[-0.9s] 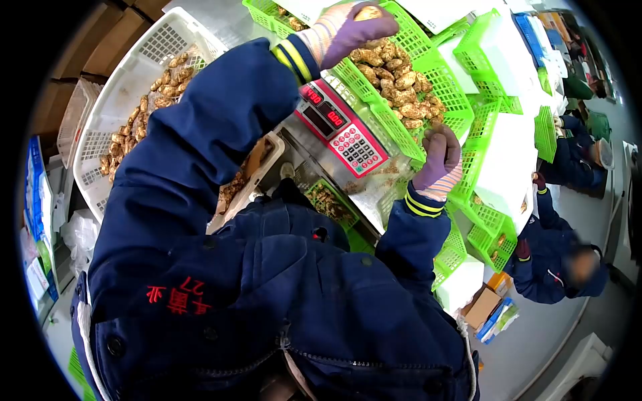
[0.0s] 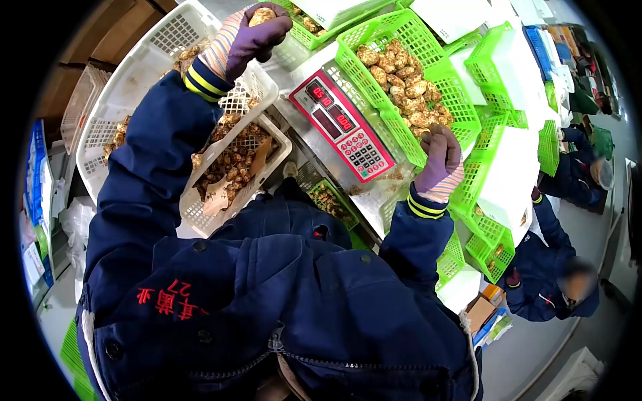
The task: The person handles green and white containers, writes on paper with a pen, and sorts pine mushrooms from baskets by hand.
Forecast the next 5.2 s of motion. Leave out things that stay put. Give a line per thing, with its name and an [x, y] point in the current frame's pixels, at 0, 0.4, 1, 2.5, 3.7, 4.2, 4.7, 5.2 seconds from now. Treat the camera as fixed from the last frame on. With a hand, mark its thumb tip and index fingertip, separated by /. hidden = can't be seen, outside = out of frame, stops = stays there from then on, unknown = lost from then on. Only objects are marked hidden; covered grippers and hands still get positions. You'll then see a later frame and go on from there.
green basket filled with mushrooms: [406, 85] [408, 88] [389, 132] [453, 272] [459, 262] [459, 262] hidden hidden
pine mushroom: [262, 17] [241, 30] [203, 59] hidden hidden hidden hidden hidden
empty green plastic basket: hidden hidden [417, 367] [425, 357] [457, 363] [409, 94] [405, 90] [391, 36]
left hand: [289, 22]/[287, 21] [264, 31]/[265, 32] [224, 60]/[228, 64] [434, 339]/[434, 334] [460, 366]/[463, 359] [84, 217]/[89, 189] [130, 186]/[132, 177] [193, 163]/[202, 142]
right hand: [438, 138]/[440, 129] [417, 130]/[382, 124] [373, 222]/[364, 209] [397, 355]/[394, 349] [441, 370]/[440, 358] [395, 156]/[364, 163] [338, 82]/[313, 78] [226, 126]/[224, 112]

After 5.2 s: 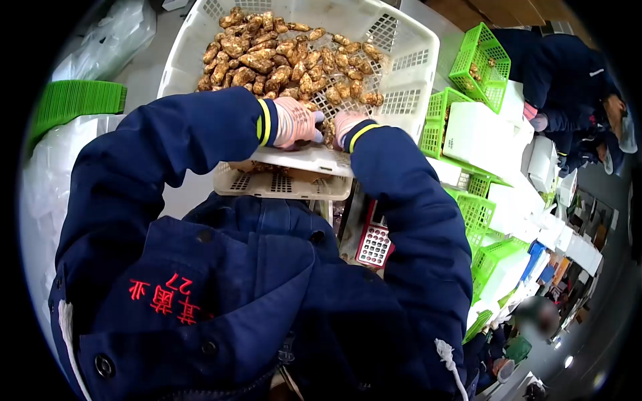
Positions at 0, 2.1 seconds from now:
left hand: [295, 143]/[318, 137] [303, 77]/[307, 73]
right hand: [337, 143]/[344, 130] [336, 98]/[333, 92]

